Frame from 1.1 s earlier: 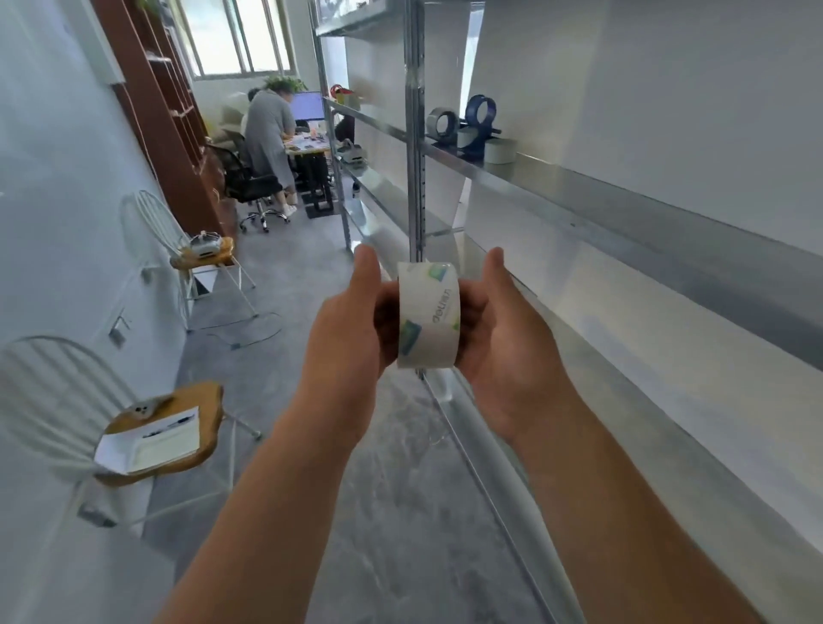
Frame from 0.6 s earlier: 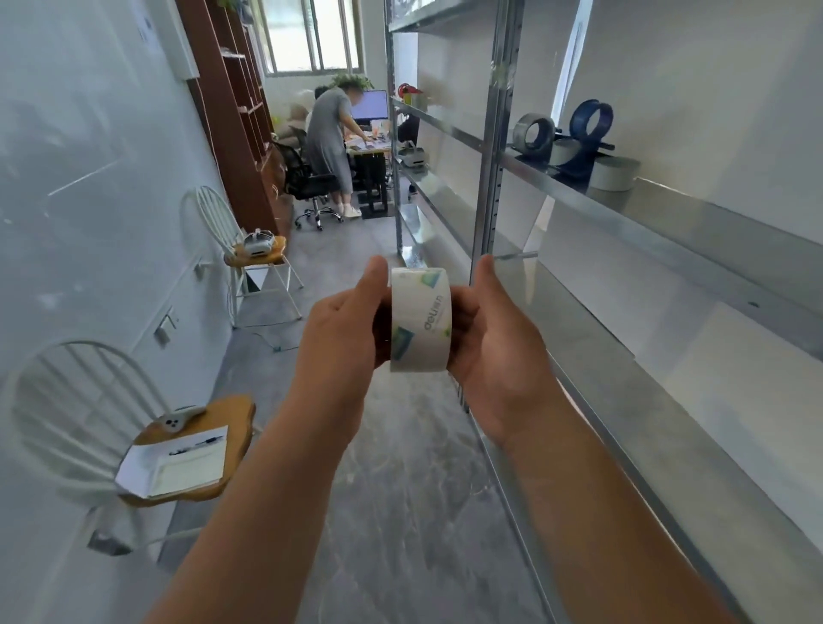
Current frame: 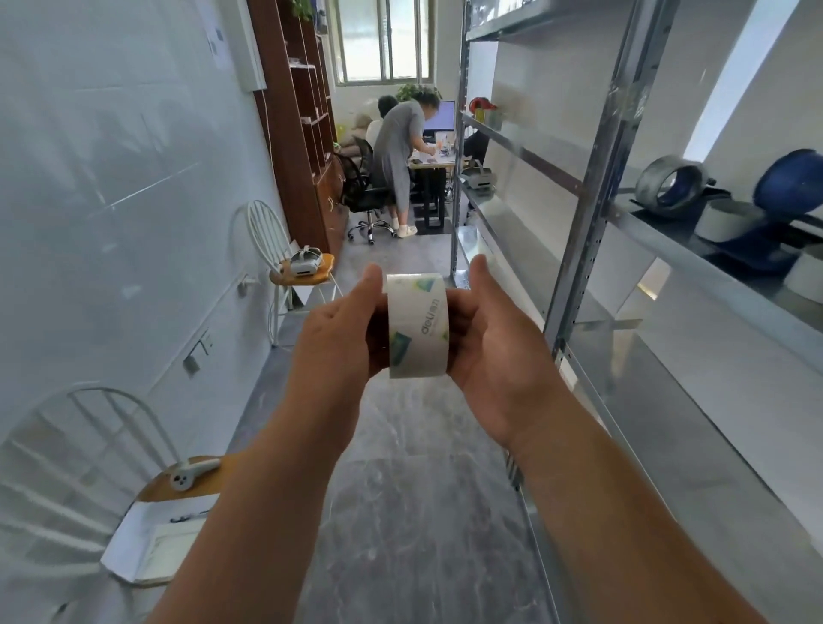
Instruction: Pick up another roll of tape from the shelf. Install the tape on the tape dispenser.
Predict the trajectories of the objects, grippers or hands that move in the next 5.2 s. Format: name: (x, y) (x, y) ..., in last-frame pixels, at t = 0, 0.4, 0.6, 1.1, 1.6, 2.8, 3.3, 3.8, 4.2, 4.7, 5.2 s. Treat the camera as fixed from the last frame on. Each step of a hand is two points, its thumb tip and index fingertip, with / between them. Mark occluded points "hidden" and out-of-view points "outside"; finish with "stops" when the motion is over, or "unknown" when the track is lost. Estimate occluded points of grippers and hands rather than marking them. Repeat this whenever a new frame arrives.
clear tape roll with printed core: (417, 325) (371, 232) (391, 211) (490, 192) (628, 199) (812, 175) (800, 185) (782, 172) (755, 158) (747, 158) (753, 175)
blue tape dispenser: (782, 216) (782, 216) (782, 216) (782, 216) (782, 216) (777, 217) (771, 230) (754, 223) (779, 154) (788, 125) (805, 143)
left hand: (374, 268)/(421, 306) (343, 191)/(370, 217) (365, 172)/(385, 202) (482, 176)/(488, 182) (629, 176)/(637, 192) (794, 151)/(810, 150) (783, 170)/(812, 160) (778, 138)/(790, 161) (781, 113)/(781, 159) (736, 157)/(737, 183) (742, 194)/(745, 186)
right hand: (478, 265)/(410, 296) (403, 199)/(375, 217) (423, 183)/(396, 197) (515, 179)/(499, 182) (654, 188)/(636, 185) outside outside/(810, 180) (798, 138)/(786, 187) (733, 165)/(753, 171) (764, 141)/(747, 160) (751, 180)/(744, 193)

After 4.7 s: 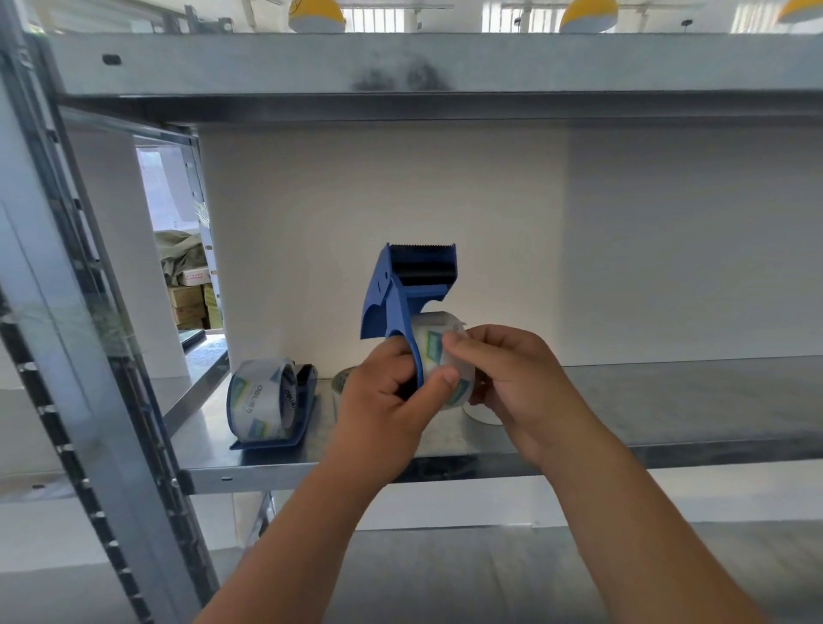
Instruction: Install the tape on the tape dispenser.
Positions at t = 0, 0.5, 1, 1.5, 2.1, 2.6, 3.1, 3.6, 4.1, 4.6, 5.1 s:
clear tape roll with printed core: (442, 356) (439, 365) (435, 366) (428, 367) (437, 375) (449, 416) (426, 410) (415, 389) (419, 370) (424, 376) (450, 381)
blue tape dispenser: (406, 305) (416, 313) (425, 312) (418, 323) (420, 322) (440, 360) (424, 335) (426, 338) (417, 388) (425, 390) (440, 391)
left hand: (447, 363)/(440, 381) (456, 390)/(454, 382) (447, 384)/(454, 379) (473, 399)/(450, 382) (483, 393)/(465, 377) (487, 418)/(465, 407) (449, 385)/(447, 382) (424, 316)/(445, 360) (421, 369)/(428, 356) (419, 370)/(431, 362) (448, 376)/(453, 374)
right hand: (444, 334)/(447, 360) (446, 371)/(439, 384) (444, 343)/(464, 322) (444, 324)/(435, 331) (442, 252)/(433, 260) (441, 207)/(436, 221) (454, 324)/(452, 333) (472, 349)/(440, 353) (442, 386)/(422, 382) (445, 400)/(430, 394) (480, 412)/(471, 420)

